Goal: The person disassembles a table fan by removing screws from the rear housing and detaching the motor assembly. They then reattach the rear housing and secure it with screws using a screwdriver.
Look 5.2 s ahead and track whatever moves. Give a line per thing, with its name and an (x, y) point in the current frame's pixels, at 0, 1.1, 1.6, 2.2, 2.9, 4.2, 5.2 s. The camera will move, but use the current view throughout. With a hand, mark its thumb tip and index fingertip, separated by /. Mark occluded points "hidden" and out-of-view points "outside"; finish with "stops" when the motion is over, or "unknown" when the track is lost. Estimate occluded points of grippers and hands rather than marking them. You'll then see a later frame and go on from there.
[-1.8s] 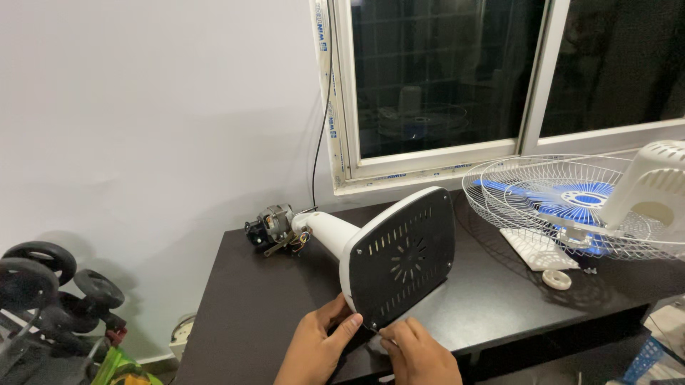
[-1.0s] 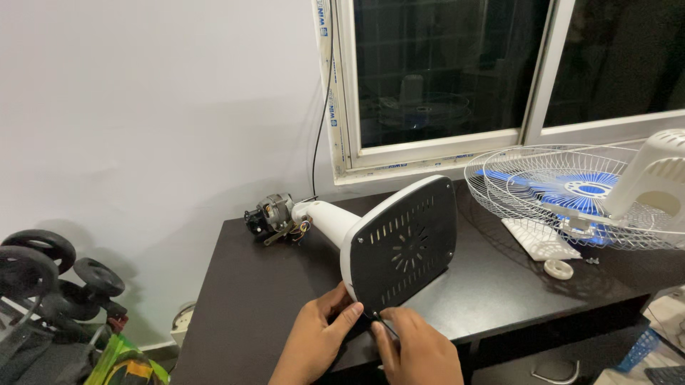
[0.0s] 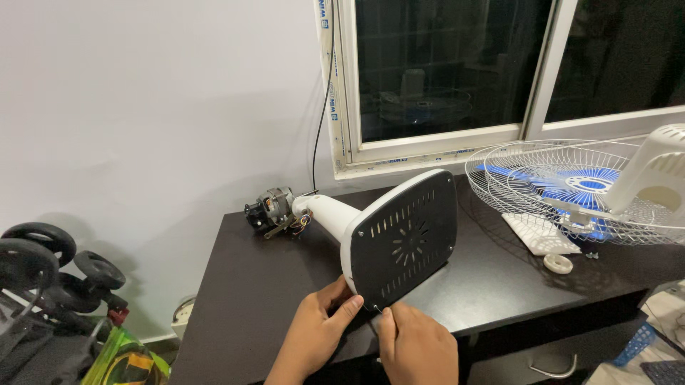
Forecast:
right hand: (388, 310)/(391, 320) (393, 321)/(390, 305) stops

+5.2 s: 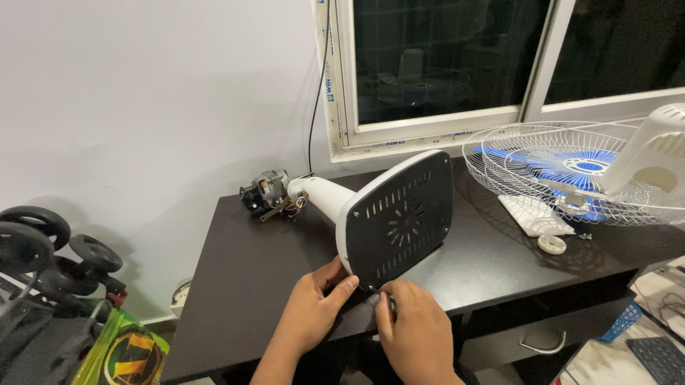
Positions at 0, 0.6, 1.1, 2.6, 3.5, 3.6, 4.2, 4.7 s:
right hand: (382, 297)/(387, 291) (384, 299)/(385, 290) (379, 300)/(380, 288) (380, 302)/(382, 292) (367, 292)/(378, 284) (367, 291)/(377, 285) (373, 291)/(382, 285) (367, 293)/(382, 286)

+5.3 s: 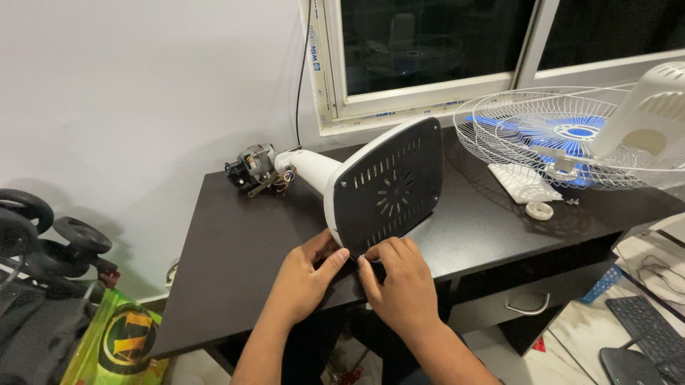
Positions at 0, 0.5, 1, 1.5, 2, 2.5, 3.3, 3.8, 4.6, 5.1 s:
white table fan body with black base plate and motor: (371, 186) (372, 186) (374, 187) (366, 192) (358, 193) (355, 195) (363, 190) (357, 202) (332, 220) (317, 216)
small silver screw: hidden hidden (380, 260) (521, 220) (577, 211) (577, 217) hidden hidden hidden hidden
left hand: (346, 251)/(347, 232) (345, 252)/(347, 235) (345, 256)/(345, 235) (339, 259)/(332, 243) (335, 258)/(323, 245) (331, 258)/(319, 242) (351, 255)/(333, 237) (333, 261)/(320, 260) (303, 255)/(296, 258) (273, 240)/(276, 236)
right hand: (361, 261)/(370, 258) (361, 259)/(372, 261) (383, 266)/(389, 266) (526, 234)/(528, 222) (585, 214)/(588, 207) (583, 222)/(586, 215) (552, 255)/(561, 238) (414, 307)/(415, 267) (399, 307)/(400, 265) (398, 304)/(401, 269)

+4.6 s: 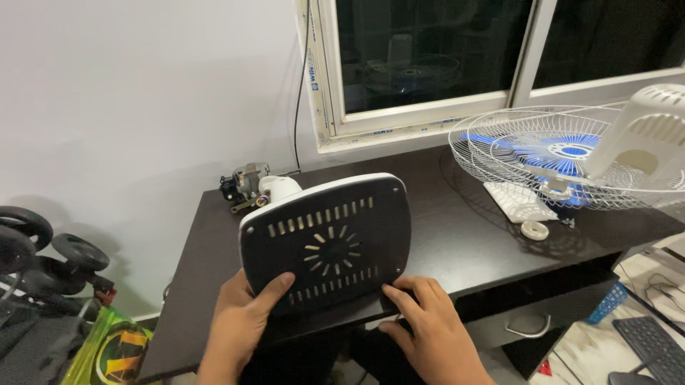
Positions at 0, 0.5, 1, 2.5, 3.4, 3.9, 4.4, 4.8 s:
white table fan body with black base plate and motor: (319, 240) (304, 235) (299, 230) (304, 242) stops
small blue screwdriver: hidden hidden (387, 277) (386, 294) (387, 294) (385, 291) (381, 288) (381, 285)
left hand: (289, 275)/(284, 277) (260, 260)/(265, 256) (253, 265)/(258, 251) (374, 220)/(348, 207) (379, 218)/(350, 200) stops
right hand: (383, 327)/(384, 285) (383, 324)/(386, 289) (382, 335)/(378, 288) (389, 304)/(383, 307) (388, 302)/(386, 310) (387, 301)/(387, 306) (382, 292)/(384, 298) (381, 297)/(392, 305)

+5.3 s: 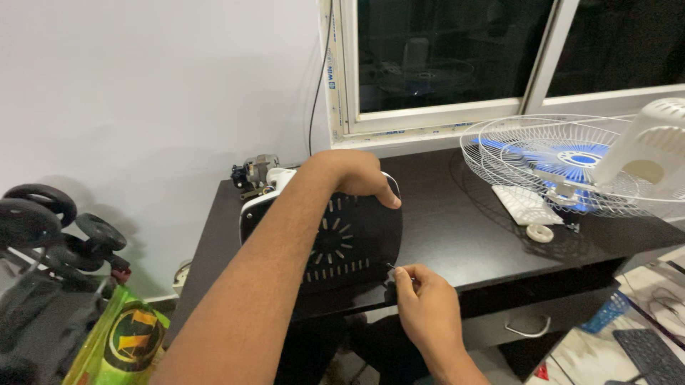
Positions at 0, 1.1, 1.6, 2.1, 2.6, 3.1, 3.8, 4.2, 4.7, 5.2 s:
small blue screwdriver: (405, 275) hidden (392, 270) (392, 268) (393, 269) (392, 266) hidden hidden hidden (394, 271)
right hand: (401, 272)/(397, 282) (392, 275)/(384, 272) (392, 276)/(388, 280) (391, 278)/(398, 283) (401, 266)/(388, 280) (396, 268)/(390, 271) (392, 267)/(386, 270) (394, 268)/(384, 271) (394, 272)/(390, 265) (397, 270)/(393, 269)

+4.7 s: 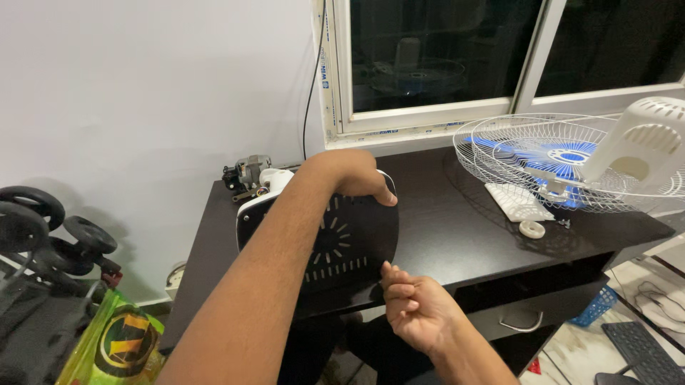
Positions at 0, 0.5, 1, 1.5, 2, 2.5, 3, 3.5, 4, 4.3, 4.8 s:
right hand: (390, 273)/(386, 266) (393, 271)/(389, 270) (391, 272)/(378, 277) (391, 271)/(385, 279) (393, 272)/(384, 278) (392, 272)/(385, 276) (392, 275)/(394, 279) (386, 274)/(394, 280) (386, 272)/(392, 282) (388, 280)/(398, 285) (393, 267)/(398, 276)

